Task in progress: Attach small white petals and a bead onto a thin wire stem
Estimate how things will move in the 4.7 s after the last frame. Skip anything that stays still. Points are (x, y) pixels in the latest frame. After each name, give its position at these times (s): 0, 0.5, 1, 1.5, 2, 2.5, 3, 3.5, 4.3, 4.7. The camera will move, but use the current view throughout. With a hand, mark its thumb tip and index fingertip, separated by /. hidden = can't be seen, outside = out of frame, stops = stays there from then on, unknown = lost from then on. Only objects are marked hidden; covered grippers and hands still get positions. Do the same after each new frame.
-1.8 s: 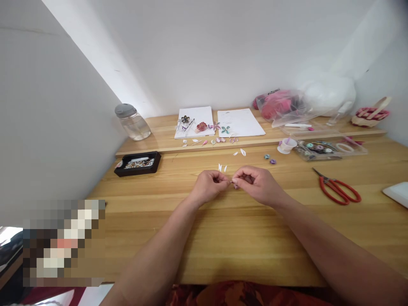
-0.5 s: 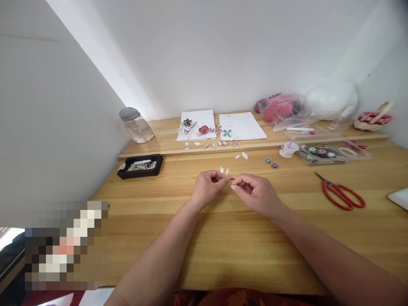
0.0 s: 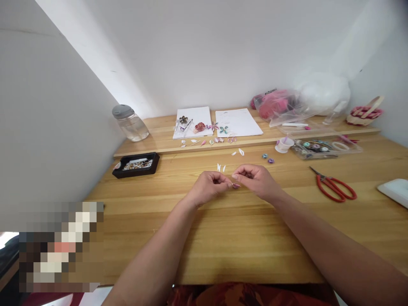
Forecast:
thin wire stem with thread-wrapped petal: (233, 184) (226, 170) (233, 185) (228, 171) (234, 184) (227, 172) (234, 183) (228, 176) (228, 172) (232, 182)
left hand: (233, 184)/(230, 187) (226, 170)/(221, 174) (234, 185)/(230, 188) (227, 171)/(223, 174) (237, 185)/(232, 187) (227, 173)/(223, 175) (236, 184)/(232, 186) (226, 178)/(225, 178) (226, 172)/(223, 174) (231, 183)/(231, 186)
right hand: (233, 176)/(234, 180) (227, 182)/(232, 187) (234, 175)/(236, 179) (227, 181)/(232, 186) (233, 176)/(236, 180) (228, 183)/(232, 187) (234, 174)/(236, 179) (230, 183)/(233, 188) (228, 180)/(232, 184) (234, 176)/(236, 180)

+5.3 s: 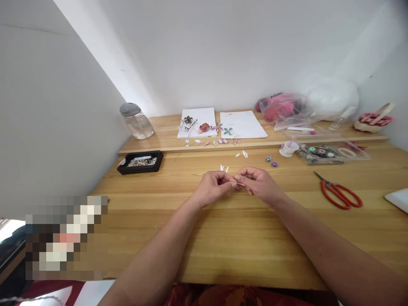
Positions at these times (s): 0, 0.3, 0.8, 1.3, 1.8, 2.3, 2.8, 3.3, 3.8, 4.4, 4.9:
thin wire stem with thread-wrapped petal: (238, 183) (237, 183) (233, 174) stops
left hand: (239, 184)/(236, 186) (239, 184)/(236, 187) (233, 174)/(230, 177) (234, 176)/(233, 177) (233, 173)/(233, 177) (234, 174)/(233, 177) stops

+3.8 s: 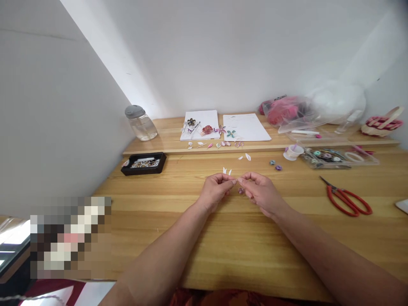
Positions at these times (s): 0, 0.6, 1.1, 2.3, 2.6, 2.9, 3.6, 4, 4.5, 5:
thin wire stem with thread-wrapped petal: (237, 179) (236, 180) (237, 179) (237, 180) (237, 179) (237, 179) (235, 181) (237, 188) (239, 186) (234, 176)
left hand: (239, 181)/(234, 182) (239, 179)/(234, 182) (238, 180)/(233, 182) (239, 181)/(234, 181) (239, 180)/(234, 182) (238, 179)/(233, 182) (236, 181)/(231, 183) (240, 189)/(236, 192) (240, 186)/(235, 189) (233, 176)/(228, 178)
right hand: (238, 177)/(243, 183) (237, 178)/(243, 183) (237, 177)/(242, 183) (238, 178)/(243, 182) (237, 178)/(242, 183) (237, 178)/(243, 182) (240, 184)/(239, 186) (240, 181)/(241, 186) (238, 181)/(240, 184) (235, 185)/(241, 188)

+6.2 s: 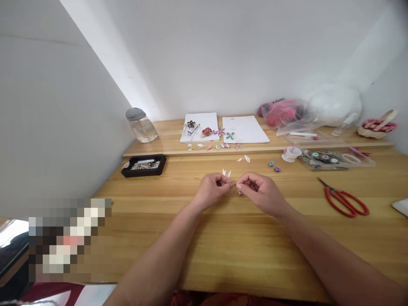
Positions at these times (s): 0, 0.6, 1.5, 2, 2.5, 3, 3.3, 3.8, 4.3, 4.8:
thin wire stem with thread-wrapped petal: (233, 185) (234, 181) (240, 187) (233, 184) (240, 190) (233, 179) (236, 190) (235, 180) (237, 189) (236, 181)
left hand: (234, 184)/(231, 186) (236, 180)/(232, 184) (241, 188)/(236, 190) (233, 185)/(230, 185) (240, 192)/(238, 193) (231, 180)/(228, 182) (238, 190)/(234, 193) (236, 179)/(232, 183) (235, 189)/(234, 191) (236, 181)/(233, 183)

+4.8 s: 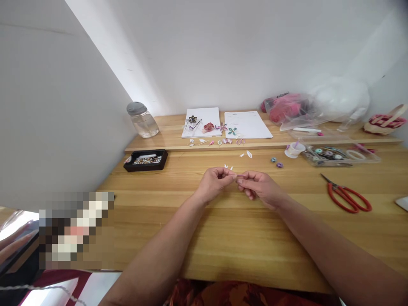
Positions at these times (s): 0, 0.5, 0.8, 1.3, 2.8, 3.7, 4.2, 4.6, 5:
left hand: (238, 175)/(235, 178) (235, 184)/(236, 187) (243, 183)/(240, 185) (240, 172)/(234, 176) (238, 175)/(237, 175) (241, 175)/(237, 177) (241, 175)/(236, 177) (239, 174)/(236, 176) (238, 175)/(237, 176)
right hand: (237, 180)/(241, 183) (241, 180)/(242, 184) (241, 177)/(243, 180) (239, 176)/(238, 176) (240, 172)/(242, 176) (240, 172)/(244, 178) stops

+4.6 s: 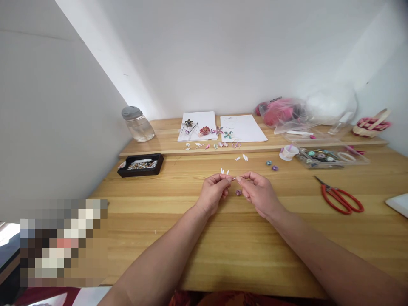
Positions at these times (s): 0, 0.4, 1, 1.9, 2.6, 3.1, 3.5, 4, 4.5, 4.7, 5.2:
left hand: (234, 178)/(232, 180) (234, 179)/(233, 180) (230, 171)/(232, 179) (236, 179)/(233, 179) (237, 178)/(232, 181) (234, 179)/(231, 182) (236, 178)/(232, 181) (235, 176)/(231, 181) (232, 178)/(229, 181) (234, 183)/(232, 185) (237, 182)/(234, 186)
right hand: (236, 176)/(242, 182) (236, 176)/(241, 182) (236, 176)/(240, 182) (236, 176)/(241, 182) (235, 177)/(239, 182) (235, 177)/(240, 182) (236, 177)/(240, 182) (233, 178)/(234, 181) (234, 185)/(235, 188) (239, 183)/(237, 186) (235, 182)/(237, 185)

